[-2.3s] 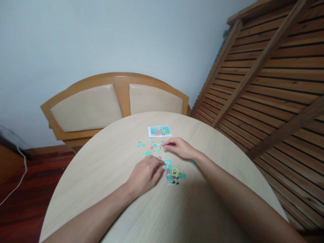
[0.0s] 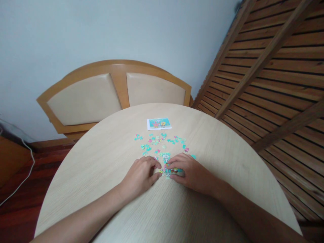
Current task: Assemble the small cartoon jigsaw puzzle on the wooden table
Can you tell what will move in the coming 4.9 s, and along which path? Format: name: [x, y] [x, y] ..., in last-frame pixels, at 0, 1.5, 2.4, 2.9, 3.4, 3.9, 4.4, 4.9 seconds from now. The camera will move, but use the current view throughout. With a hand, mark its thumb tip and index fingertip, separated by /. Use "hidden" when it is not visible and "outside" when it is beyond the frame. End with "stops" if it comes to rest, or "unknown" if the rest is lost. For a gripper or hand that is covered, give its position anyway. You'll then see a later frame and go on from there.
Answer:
yellow-green puzzle piece: [160, 171] [164, 177] stops
pink and white puzzle piece: [156, 159] hidden [157, 161] [159, 163] [163, 167] stops
left hand: [159, 174]/[161, 170] [156, 166]/[158, 168] [156, 162]/[158, 160] [159, 165]/[159, 163] [164, 167]/[163, 168] [165, 169]/[164, 172] [151, 154]/[152, 153] [158, 156]/[159, 153]
right hand: [171, 176]/[166, 171] [173, 180]/[168, 181] [174, 181]/[169, 181] [174, 181]/[168, 181] [175, 181]/[169, 180] [175, 181]/[169, 179] [173, 173]/[170, 171] [192, 152]/[189, 147]

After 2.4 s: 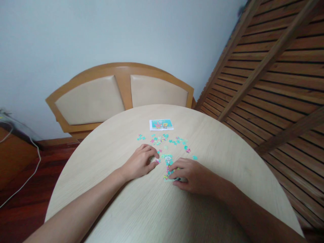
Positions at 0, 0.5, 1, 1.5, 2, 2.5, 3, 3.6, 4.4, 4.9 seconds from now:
pink and white puzzle piece: [158, 161] [160, 163] [165, 167] stops
pink puzzle piece: [188, 151] [188, 151] [188, 151] [188, 151] [188, 151] [188, 151] [188, 152] [186, 152] [183, 159] [168, 167]
left hand: [158, 162]/[159, 160] [161, 165]/[160, 163] [166, 167]/[164, 168] [166, 169]/[166, 172] [153, 154]/[154, 153] [160, 157]/[161, 153] [157, 155]/[159, 155] [158, 155]/[158, 154] [167, 165]/[169, 163] [168, 169]/[168, 170]
right hand: [175, 182]/[170, 181] [175, 181]/[169, 181] [175, 181]/[170, 180] [176, 181]/[170, 179] [174, 173]/[171, 171] [193, 153]/[190, 148] [188, 151]/[188, 152] [186, 153]/[187, 153] [183, 159]/[182, 162] [168, 167]/[170, 165]

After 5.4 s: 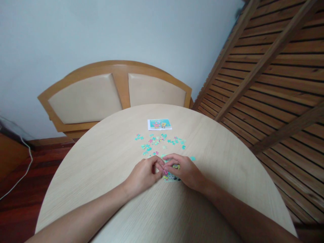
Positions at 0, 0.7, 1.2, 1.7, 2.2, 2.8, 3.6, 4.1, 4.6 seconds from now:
pink and teal puzzle piece: [156, 153] [156, 153] [156, 153] [156, 153] [157, 154] [159, 158] [162, 167] stops
left hand: [164, 172]/[164, 168] [167, 179]/[164, 159] [166, 178]/[163, 159] [156, 156]/[157, 151] [155, 154]/[155, 154] [157, 156]/[158, 158] [161, 165]/[163, 169] [159, 167]/[161, 171] [160, 168]/[161, 171]
right hand: [164, 168]/[162, 161] [165, 169]/[163, 168] [175, 173]/[166, 176] [173, 170]/[167, 172] [172, 171]/[167, 173] [172, 170]/[167, 171] [172, 170]/[167, 171] [172, 171]/[167, 171] [172, 187]/[167, 173]

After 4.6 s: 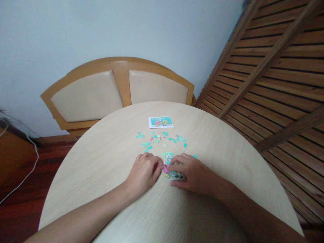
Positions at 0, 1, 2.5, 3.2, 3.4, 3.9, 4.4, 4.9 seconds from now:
left hand: [161, 166]/[162, 169] [159, 170]/[159, 169] [159, 169]/[161, 168] [162, 161]/[164, 164] [163, 161]/[167, 164] [163, 166]/[165, 164] [163, 169]/[164, 170] [158, 157]/[159, 158]

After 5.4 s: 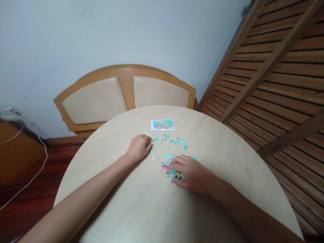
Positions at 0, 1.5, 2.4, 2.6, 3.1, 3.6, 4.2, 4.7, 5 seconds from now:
pink puzzle piece: [153, 141] [163, 166] [164, 165] [164, 168] stops
left hand: [152, 144]/[151, 142] [165, 164]/[163, 167] [166, 166]/[167, 167] [164, 170]/[165, 168] [160, 172]/[165, 172] [160, 175]/[163, 172] [160, 177]/[164, 173] [160, 178]/[163, 175] [159, 178]/[162, 175]
right hand: [173, 180]/[167, 169] [170, 173]/[170, 168] [167, 168]/[167, 169] [167, 170]/[167, 171] [167, 171]/[166, 172] [166, 172]/[165, 173] [171, 170]/[165, 172] [172, 170]/[165, 172] [173, 148]/[170, 150]

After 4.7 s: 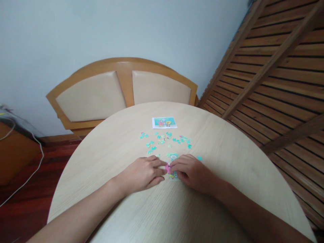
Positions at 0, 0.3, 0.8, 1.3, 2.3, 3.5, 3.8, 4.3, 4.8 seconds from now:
multicolored puzzle piece: [167, 138] [167, 138] [168, 139] [168, 139] [171, 162] stops
right hand: [177, 170]/[170, 173] [176, 147]/[173, 149] [169, 139]/[171, 137] [169, 142]/[169, 139] [173, 162]/[170, 161] [171, 157]/[166, 156] [172, 157]/[168, 156] [171, 159]/[168, 157] [179, 161]/[169, 160]

